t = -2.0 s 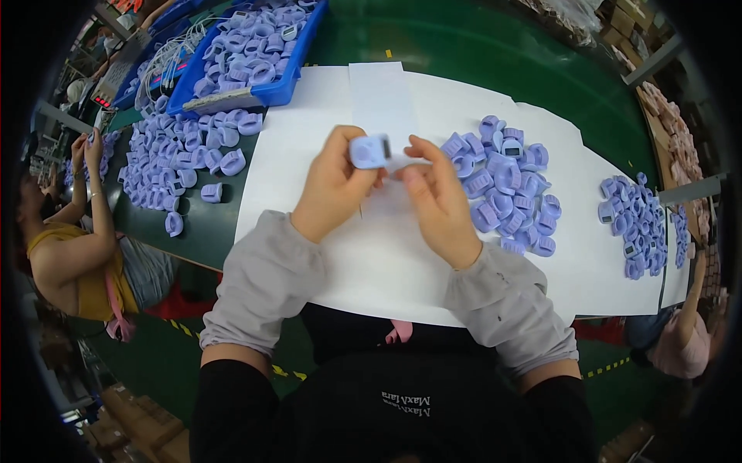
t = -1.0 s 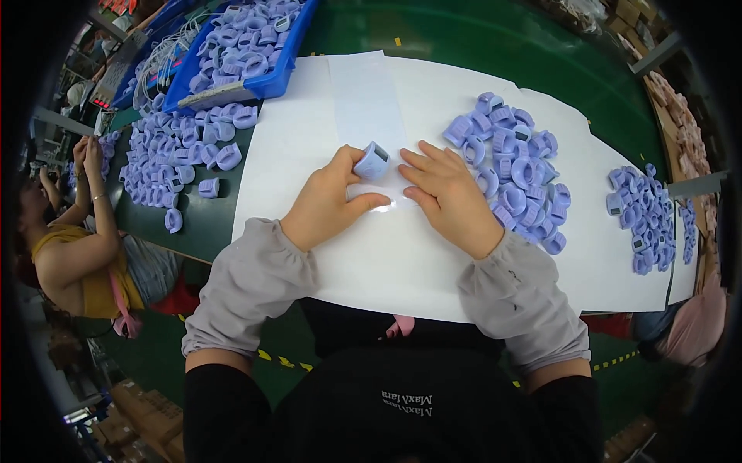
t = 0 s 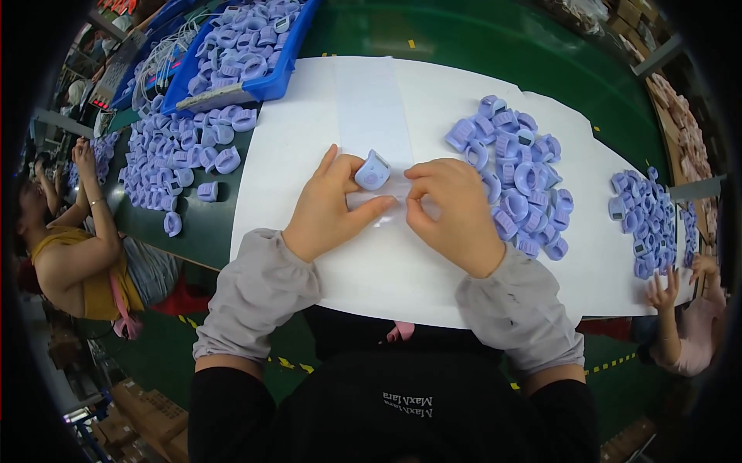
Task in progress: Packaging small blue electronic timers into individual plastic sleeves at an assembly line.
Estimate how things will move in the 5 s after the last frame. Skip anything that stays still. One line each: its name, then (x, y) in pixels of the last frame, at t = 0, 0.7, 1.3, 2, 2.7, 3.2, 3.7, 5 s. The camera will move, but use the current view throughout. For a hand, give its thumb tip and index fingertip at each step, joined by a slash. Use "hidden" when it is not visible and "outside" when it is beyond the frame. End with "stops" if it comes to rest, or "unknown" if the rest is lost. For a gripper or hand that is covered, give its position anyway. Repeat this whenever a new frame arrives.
small blue electronic timer: (371, 172) (399, 182) (398, 182) (398, 182) hidden hidden hidden hidden
small blue electronic timer: hidden hidden hidden hidden hidden (419, 181) (436, 159) (357, 155)
right hand: (422, 196)/(417, 192) (415, 203)/(418, 194) (414, 200)/(417, 192) (413, 199)/(416, 191) (529, 148)/(537, 124) (418, 206)/(417, 161) (428, 190)/(437, 156) (412, 187)/(411, 176)

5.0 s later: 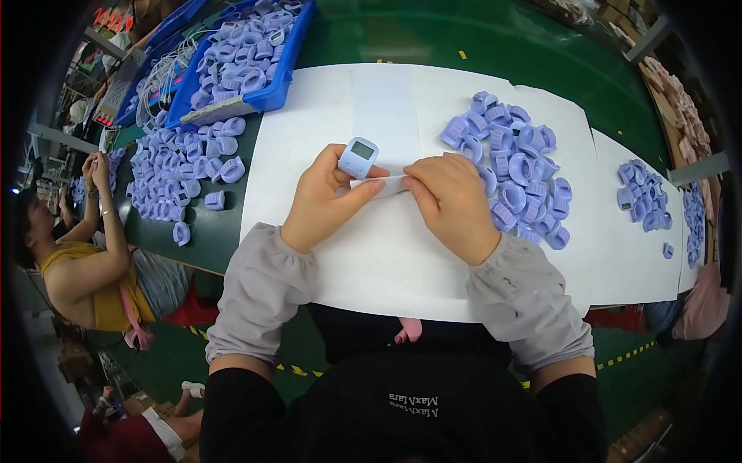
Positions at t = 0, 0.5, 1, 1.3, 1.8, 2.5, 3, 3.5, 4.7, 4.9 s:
small blue electronic timer: (358, 157) (364, 156) (391, 173) (399, 179) (399, 177) (398, 178) (401, 188) hidden hidden hidden
small blue electronic timer: (232, 170) (232, 170) (232, 170) (232, 170) (232, 170) (232, 170) (232, 170) (235, 168) (435, 163) (409, 139)
left hand: (376, 180)/(367, 159) (379, 175)/(369, 159) (385, 190)/(388, 171) (394, 199)/(396, 178) (393, 197)/(395, 178) (393, 199)/(395, 179) (392, 209)/(395, 185) (233, 174)/(224, 166) (425, 190)/(435, 171) (410, 158)/(426, 140)
right hand: (413, 185)/(410, 174) (413, 188)/(404, 178) (420, 196)/(424, 188) (413, 200)/(416, 191) (413, 198)/(417, 190) (412, 196)/(416, 189) (408, 197)/(404, 168) (516, 154)/(523, 128) (438, 176)/(435, 139) (444, 167)/(441, 128)

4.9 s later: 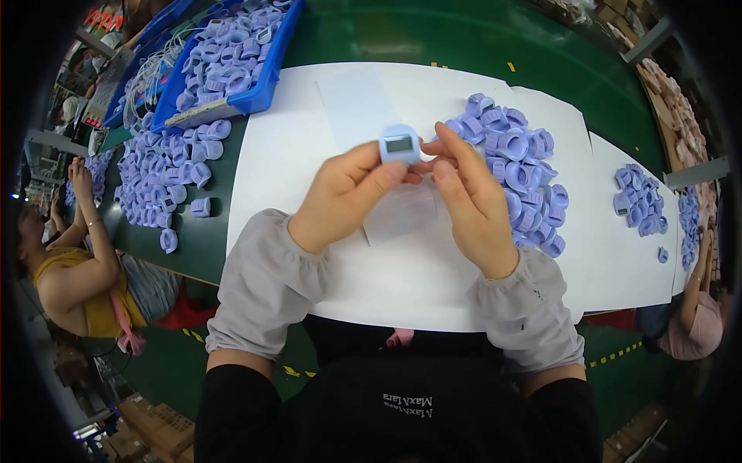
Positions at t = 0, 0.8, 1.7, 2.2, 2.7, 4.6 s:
small blue electronic timer: (400, 146) (354, 129) (367, 139) (398, 178) (399, 180) hidden
glossy plastic film sheet: (370, 145) (386, 144) (373, 163) (381, 153) stops
left hand: (400, 167)/(417, 146) (368, 159)/(375, 132) (375, 178)/(381, 144) (397, 201)/(399, 189) (397, 202)/(397, 189) (234, 194)/(229, 183)
right hand: (437, 175)/(434, 133) (402, 199)/(402, 179) (410, 200)/(410, 197) (416, 200)/(421, 193) (415, 200)/(420, 192) (442, 182)/(441, 149)

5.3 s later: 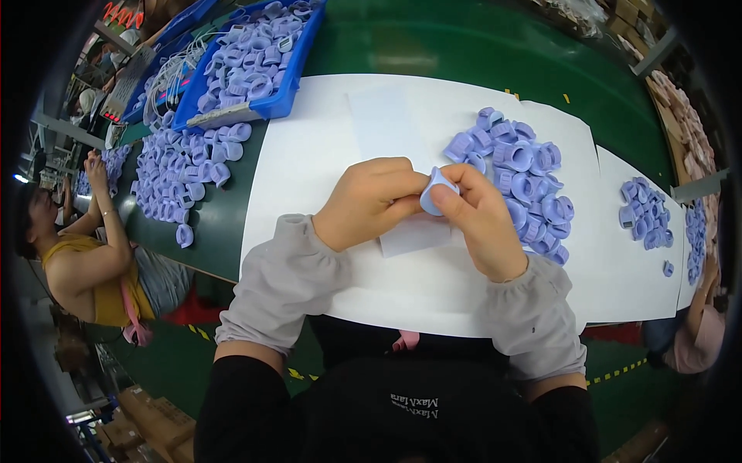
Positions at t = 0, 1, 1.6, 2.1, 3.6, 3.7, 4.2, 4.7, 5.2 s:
small blue electronic timer: (438, 193) (430, 171) (418, 157) (372, 132) (400, 147) (415, 164) (429, 183) stops
glossy plastic film sheet: (392, 153) (392, 153) (392, 153) (401, 166) (396, 152) stops
left hand: (415, 203)/(423, 190) (422, 191)/(440, 174) (414, 173)/(425, 163) (395, 148)/(388, 134) (410, 184)/(403, 150) (416, 185)/(414, 163) (427, 204)/(427, 188) stops
right hand: (438, 187)/(425, 184) (440, 198)/(435, 149) (448, 192)/(448, 154) (422, 210)/(421, 181) (444, 196)/(445, 188) (447, 193)/(451, 185) (442, 203)/(445, 195) (441, 201)/(445, 194) (441, 196)/(443, 186)

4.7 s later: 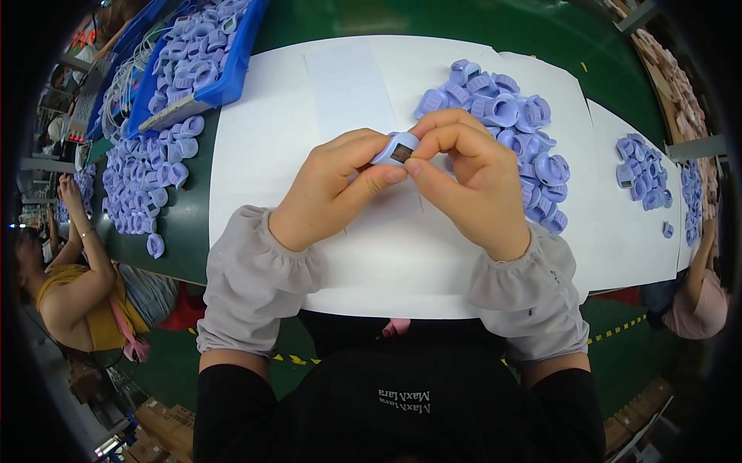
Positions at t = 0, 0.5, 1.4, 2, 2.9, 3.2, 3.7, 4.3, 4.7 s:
small blue electronic timer: hidden hidden hidden (409, 135) (405, 128) (405, 127) (403, 126) (401, 124) (398, 120)
left hand: (399, 175)/(393, 160) (399, 177)/(396, 159) (194, 137)/(180, 143) (408, 160)/(422, 128) (398, 152)/(417, 132) (397, 151)/(416, 129) (395, 149)/(416, 128) stops
right hand: (415, 170)/(418, 162) (413, 165)/(414, 153) (507, 96)/(521, 77) (419, 161)/(406, 107) (416, 167)/(411, 98) (422, 165)/(421, 95) (428, 165)/(419, 102) (424, 168)/(410, 130) (423, 172)/(412, 135)

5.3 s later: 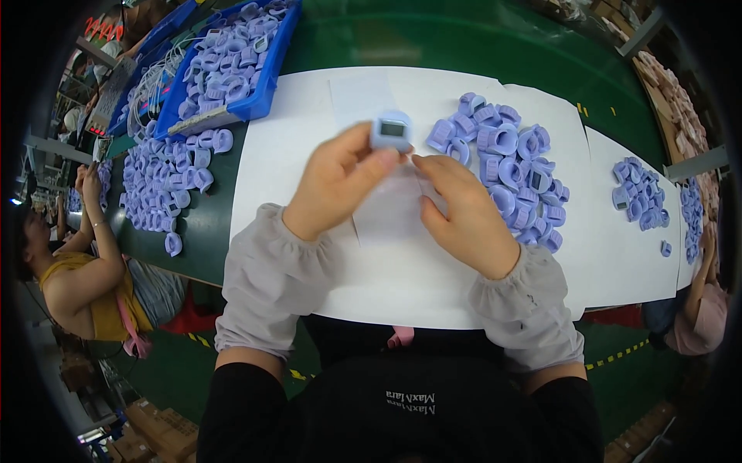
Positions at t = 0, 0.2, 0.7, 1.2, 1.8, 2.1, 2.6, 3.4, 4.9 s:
small blue electronic timer: (392, 131) (348, 129) (367, 162) (360, 152) (425, 167) (426, 171) (425, 171) (427, 171) hidden
glossy plastic film sheet: (383, 179) (376, 158) (372, 141) stops
left hand: (388, 152)/(402, 137) (369, 155)/(361, 135) (380, 199)/(365, 160) (373, 185)/(366, 158) (419, 188)/(428, 167) (420, 193)/(425, 168) (419, 191)/(425, 167) (417, 194)/(430, 181) (407, 178)/(425, 163)
right hand: (428, 198)/(418, 163) (411, 211)/(401, 178) (404, 201)/(395, 188) (403, 199)/(400, 197) (445, 190)/(448, 181) (442, 192)/(447, 183) (442, 190)/(446, 181) (455, 161)/(428, 139) (455, 168)/(437, 132)

